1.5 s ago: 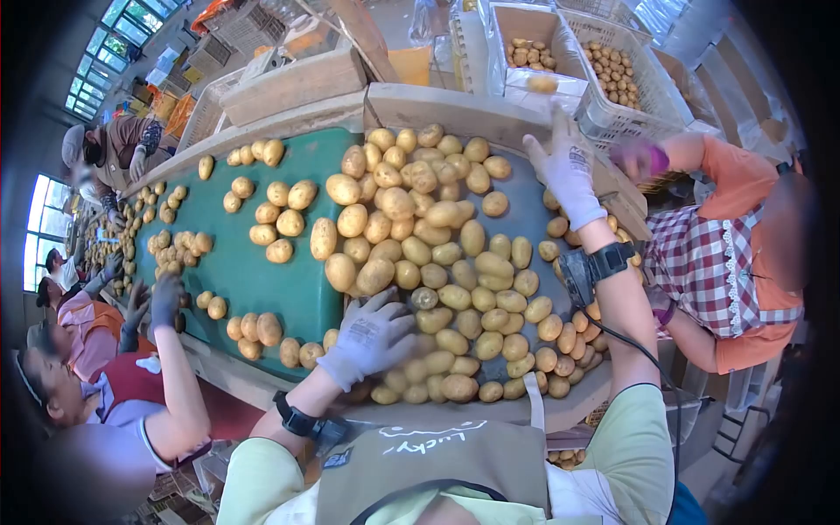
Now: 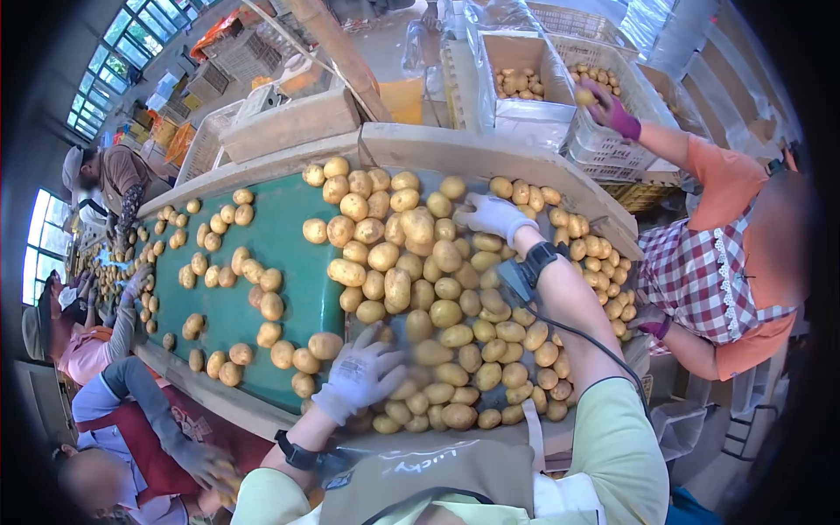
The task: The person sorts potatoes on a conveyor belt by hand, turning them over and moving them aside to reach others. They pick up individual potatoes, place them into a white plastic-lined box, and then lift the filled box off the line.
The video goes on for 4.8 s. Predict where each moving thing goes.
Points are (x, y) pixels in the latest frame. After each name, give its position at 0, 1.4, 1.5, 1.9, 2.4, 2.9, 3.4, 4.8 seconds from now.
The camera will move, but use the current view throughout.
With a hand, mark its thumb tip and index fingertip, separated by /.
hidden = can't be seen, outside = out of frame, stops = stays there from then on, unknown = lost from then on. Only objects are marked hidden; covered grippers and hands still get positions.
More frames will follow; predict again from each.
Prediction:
yellow potato: hidden (550, 266) (549, 269) (510, 81) hidden hidden hidden hidden
left hand: (400, 371)/(401, 358) (375, 371)/(378, 359) (374, 369)/(377, 357) (372, 370)/(375, 357) (375, 352)/(380, 338) (393, 360)/(399, 345) (385, 349)/(388, 328) (313, 371)/(315, 350)
right hand: (457, 216)/(462, 203) (544, 274)/(546, 259) (539, 278)/(540, 264) (443, 179)/(417, 142) (440, 201)/(422, 174) (468, 322)/(460, 294) (478, 310)/(480, 291) (482, 99)/(489, 59)

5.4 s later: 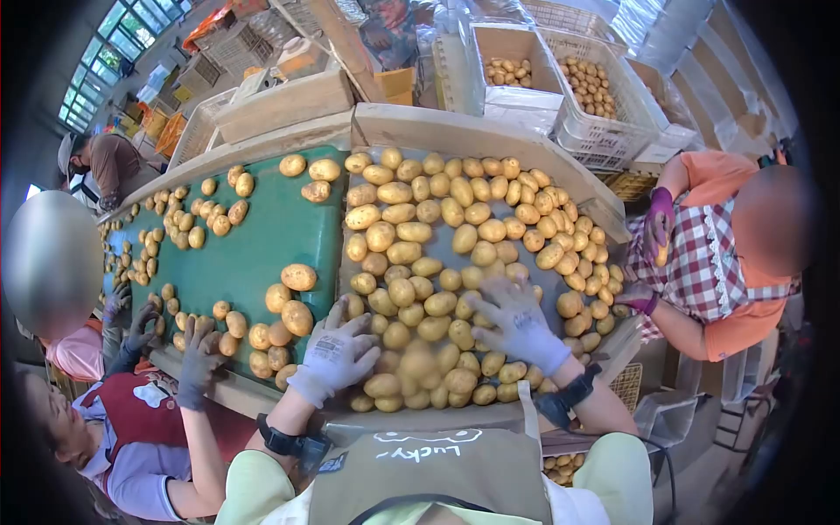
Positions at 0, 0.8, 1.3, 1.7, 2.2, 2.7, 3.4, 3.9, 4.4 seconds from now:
yellow potato: hidden hidden (384, 205) (419, 167) hidden hidden hidden hidden hidden
left hand: (375, 355)/(373, 342) (363, 362)/(363, 344) (361, 358)/(361, 342) (354, 352)/(353, 335) (335, 348)/(334, 331) (320, 355)/(321, 336) (305, 350)/(306, 330) (301, 341)/(304, 321) (298, 332)/(302, 311)
right hand: (478, 328)/(476, 302) (454, 175)/(458, 162) (375, 202)/(374, 176) (412, 178)/(416, 151) (336, 215)/(335, 188) (340, 235)/(345, 217) (326, 191)/(328, 160) (354, 219)/(350, 193) (366, 178)/(364, 176)

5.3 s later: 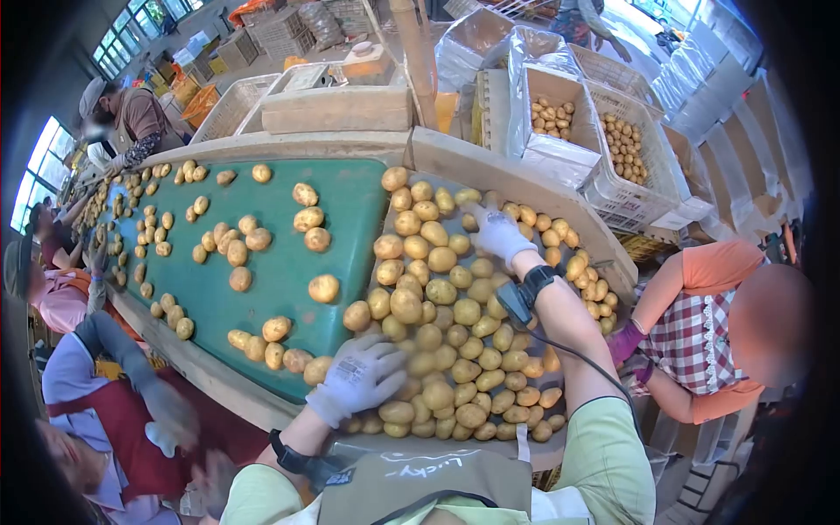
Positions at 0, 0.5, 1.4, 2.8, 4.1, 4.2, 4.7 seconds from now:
yellow potato: (490, 202) (548, 84) hidden hidden hidden hidden hidden
left hand: (401, 374)/(407, 354) (393, 373)/(399, 351) (397, 370)/(403, 348) (430, 423)/(448, 382) (401, 341)/(416, 312) (432, 395)/(448, 364) (367, 453)/(367, 425)
right hand: (476, 235)/(464, 211) (505, 157)/(493, 138) (481, 218)/(466, 197) (513, 334)/(519, 308) (548, 391)/(559, 362) (542, 390)/(547, 361) (508, 329)/(508, 303)

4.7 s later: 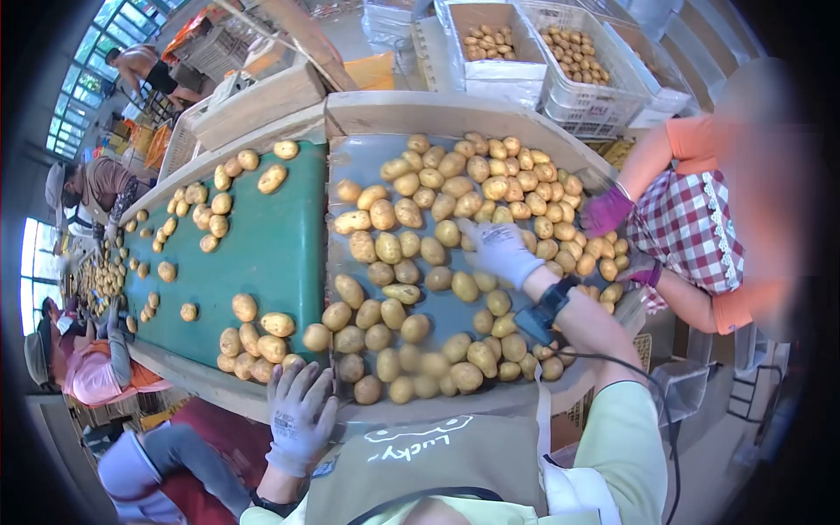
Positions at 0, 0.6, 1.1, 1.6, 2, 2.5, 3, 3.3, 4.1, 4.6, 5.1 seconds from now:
yellow potato: (470, 241) (448, 172) (409, 162) (429, 13) hidden hidden hidden hidden hidden hidden hidden
left hand: (332, 402)/(327, 374) (304, 409)/(299, 383) (294, 404)/(287, 376) (293, 404)/(286, 379) (292, 408)/(285, 382) (287, 401)/(279, 375) (288, 400)/(279, 374) (286, 404)/(277, 379) (283, 400)/(275, 374) (278, 404)/(270, 379) (268, 414)/(261, 390)
right hand: (466, 253)/(461, 226) (450, 184)/(460, 167) (411, 188)/(406, 147) (431, 109)/(410, 80) (376, 291)/(366, 267) (403, 292)/(383, 274) (446, 141)/(447, 102) (308, 267)/(297, 256) (330, 317)/(311, 304) (401, 161)/(399, 155) (302, 401)/(277, 380)

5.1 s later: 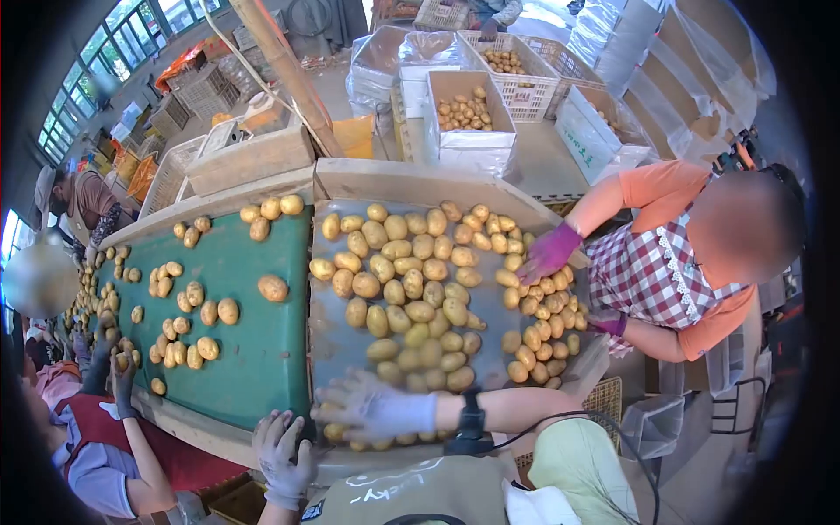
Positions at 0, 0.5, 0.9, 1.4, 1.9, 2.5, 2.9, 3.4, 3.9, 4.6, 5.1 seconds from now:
yellow potato: hidden (385, 364) (369, 250) hidden hidden hidden hidden hidden hidden hidden hidden
yellow potato: hidden hidden hidden hidden hidden hidden hidden hidden hidden (295, 341) (262, 385)
left hand: (304, 445)/(299, 422) (291, 447)/(284, 422) (281, 452)/(277, 428) (244, 439)/(244, 415) (397, 286)/(403, 248) (280, 442)/(300, 414) (260, 459)/(270, 433) (229, 469)/(223, 442) (201, 456)/(194, 432) (193, 457)/(184, 434) (189, 453)/(183, 430)
right hand: (342, 431)/(319, 411) (384, 371)/(367, 356) (395, 273)/(375, 247) (414, 396)/(411, 365) (476, 435)/(481, 419) (426, 430)/(425, 414) (437, 329)/(447, 310) (296, 296)/(265, 265) (353, 411)/(331, 381) (292, 354)/(289, 322) (258, 376)/(253, 357)

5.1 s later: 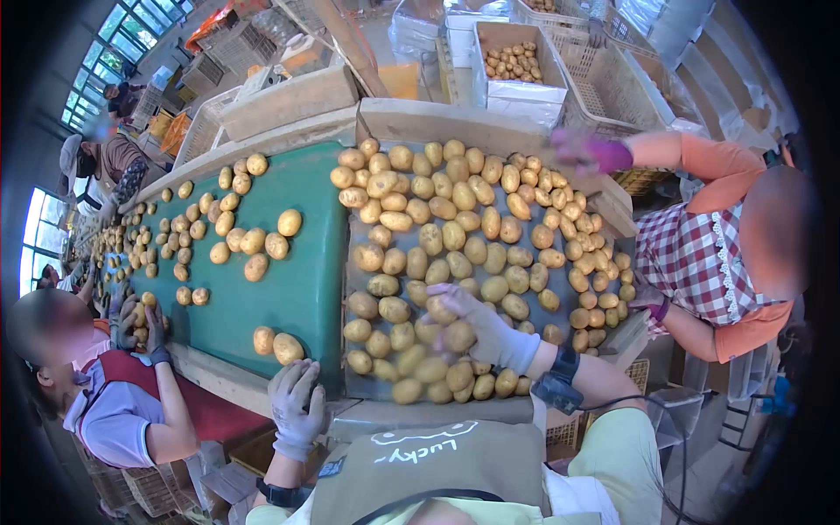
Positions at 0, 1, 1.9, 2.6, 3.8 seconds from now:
left hand: (317, 390)/(315, 365) (299, 397)/(294, 368) (276, 381)/(270, 337) (488, 290)/(499, 246) (334, 393)/(345, 366)
right hand: (449, 299)/(427, 283) (435, 223)/(431, 200) (420, 377)/(403, 343) (574, 371)/(580, 356) (471, 254)/(464, 230)

